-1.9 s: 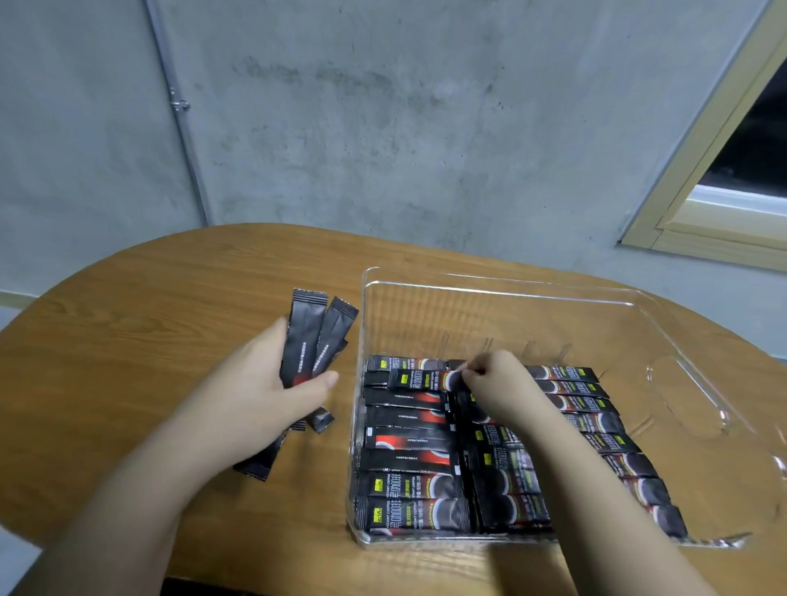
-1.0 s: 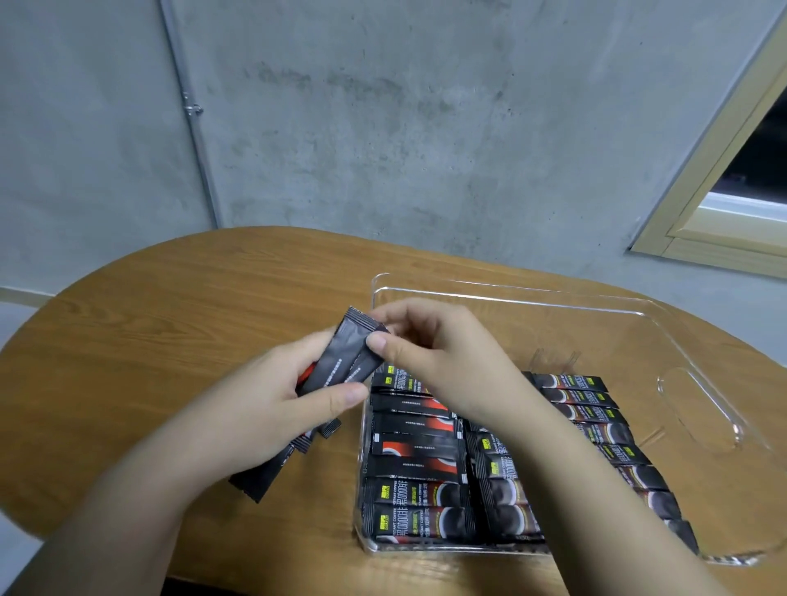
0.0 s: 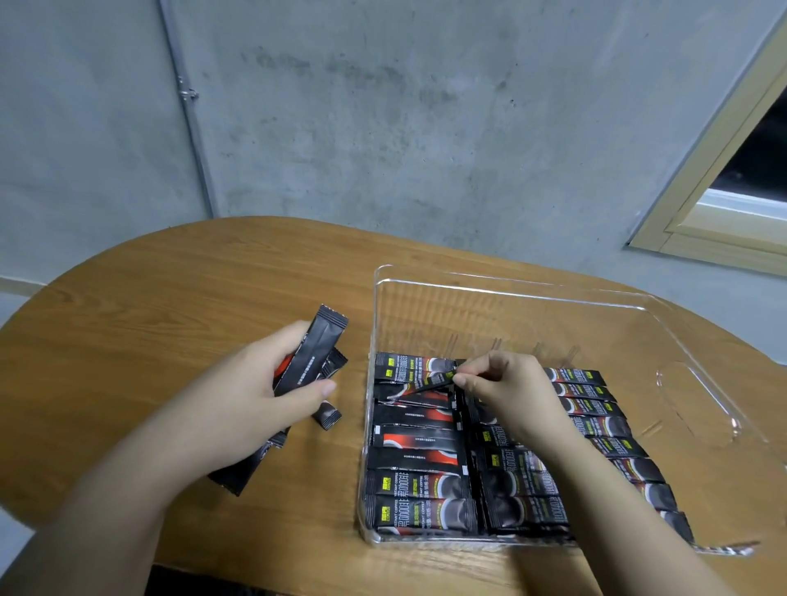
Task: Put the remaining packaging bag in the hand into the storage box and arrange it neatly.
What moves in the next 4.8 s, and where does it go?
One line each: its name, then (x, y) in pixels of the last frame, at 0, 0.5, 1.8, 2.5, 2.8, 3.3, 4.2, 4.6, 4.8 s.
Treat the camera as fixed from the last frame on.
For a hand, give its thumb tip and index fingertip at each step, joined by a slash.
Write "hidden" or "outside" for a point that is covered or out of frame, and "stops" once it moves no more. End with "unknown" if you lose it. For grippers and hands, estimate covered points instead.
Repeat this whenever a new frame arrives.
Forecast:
bunch of black coffee stick packets: (289, 391) (289, 392) (284, 397) (289, 387) (294, 389) (315, 392) (321, 388) (297, 371) (300, 374)
black coffee stick packet: hidden hidden (397, 338) (419, 417) (413, 417) stops
black coffee stick packet: hidden hidden hidden hidden hidden (329, 380) (409, 377) (440, 424) (415, 432)
left hand: (335, 383)/(337, 362) (341, 386)/(343, 357) (358, 401)/(339, 358) (343, 386)/(337, 352) (351, 388)/(341, 349) (355, 401)/(332, 348) (364, 397)/(386, 368) (344, 374)/(355, 333) (346, 378)/(351, 340)
right hand: (454, 374)/(460, 382) (438, 396)/(440, 401) (435, 318)/(447, 314) (452, 424)/(448, 418) (429, 427)/(428, 414) (356, 359)/(349, 353) (394, 396)/(382, 352) (437, 434)/(431, 398) (410, 443)/(407, 396)

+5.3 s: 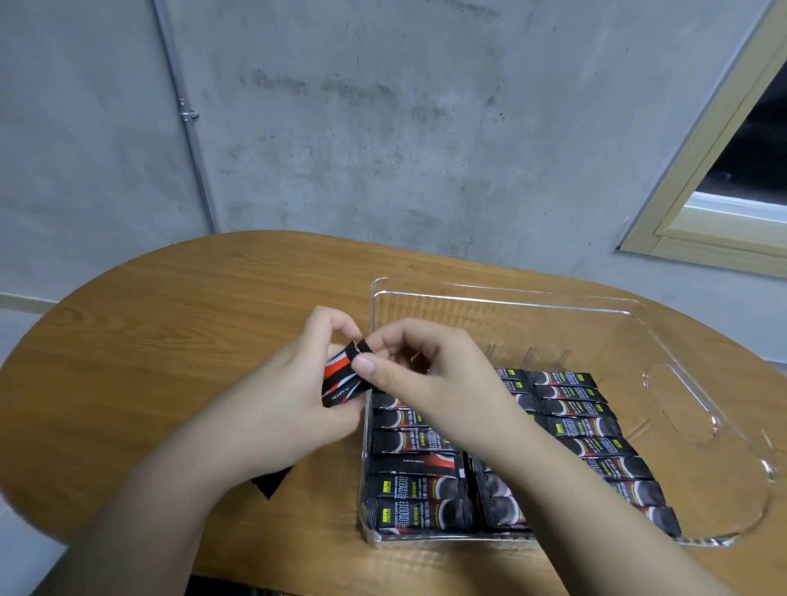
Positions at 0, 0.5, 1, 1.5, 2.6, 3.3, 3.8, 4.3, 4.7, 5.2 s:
bunch of black coffee stick packets: (334, 388) (309, 378) (304, 380) (310, 383) (305, 383) (303, 353) (355, 340) (376, 376) (369, 382) hidden
black coffee stick packet: (341, 369) (397, 362) (442, 452) (414, 463) stops
black coffee stick packet: hidden hidden hidden hidden (436, 353) (410, 367) stops
black coffee stick packet: hidden hidden hidden hidden hidden hidden hidden (384, 372) (392, 379) (437, 423)
left hand: (372, 395)/(364, 342) (339, 390)/(340, 367) (333, 389)/(331, 375) (337, 394)/(336, 379) (335, 384)/(332, 350) (332, 352)/(333, 318) (367, 336)/(375, 302) (397, 382)/(396, 353) (399, 395)/(375, 387) (351, 356)/(365, 366)
right hand: (349, 363)/(356, 362) (440, 344)/(453, 356) (487, 455)/(480, 459) (426, 469)/(422, 454) (462, 362)/(466, 365) (442, 369)/(427, 362) (387, 344)/(381, 332) (406, 369)/(411, 375) (425, 372)/(420, 376) (466, 411)/(463, 386)

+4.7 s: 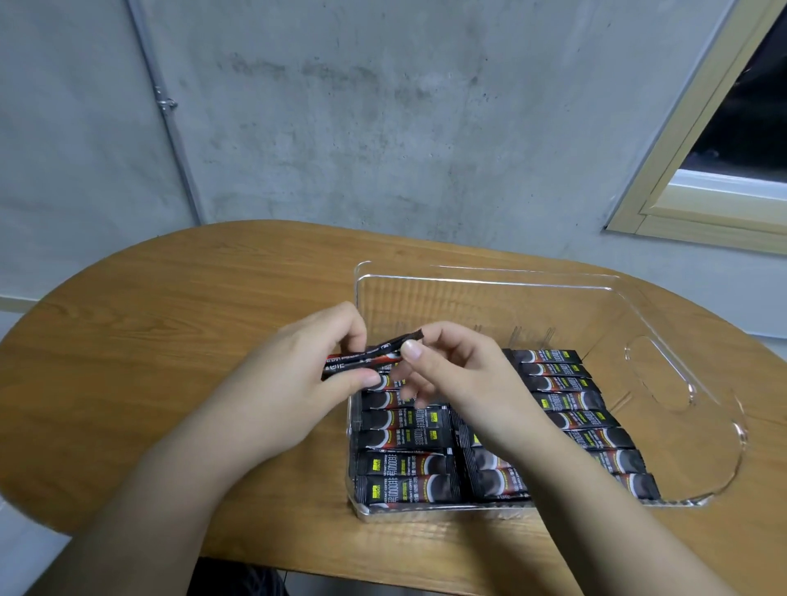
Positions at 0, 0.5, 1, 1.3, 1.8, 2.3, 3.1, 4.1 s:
black coffee stick packet: (373, 356) (422, 400) (411, 457) (400, 457) stops
black coffee stick packet: hidden (340, 343) (338, 356) (372, 373) (428, 464) (412, 485) (409, 473) (409, 473)
black coffee stick packet: (305, 391) (305, 391) (305, 391) (305, 391) (305, 391) (302, 392) (389, 362) (434, 478)
left hand: (381, 373)/(356, 365) (333, 337)/(347, 346) (336, 363)/(348, 356) (363, 382)/(364, 375) (302, 338)/(319, 318) (315, 398)/(333, 373) (409, 364)/(425, 344) (365, 372)/(419, 351)
right hand: (405, 349)/(402, 354) (451, 387)/(446, 363) (443, 438)/(450, 448) (430, 406)/(433, 382) (457, 455)/(461, 457) (426, 467)/(435, 466) (431, 377)/(427, 336) (455, 471)/(454, 473)

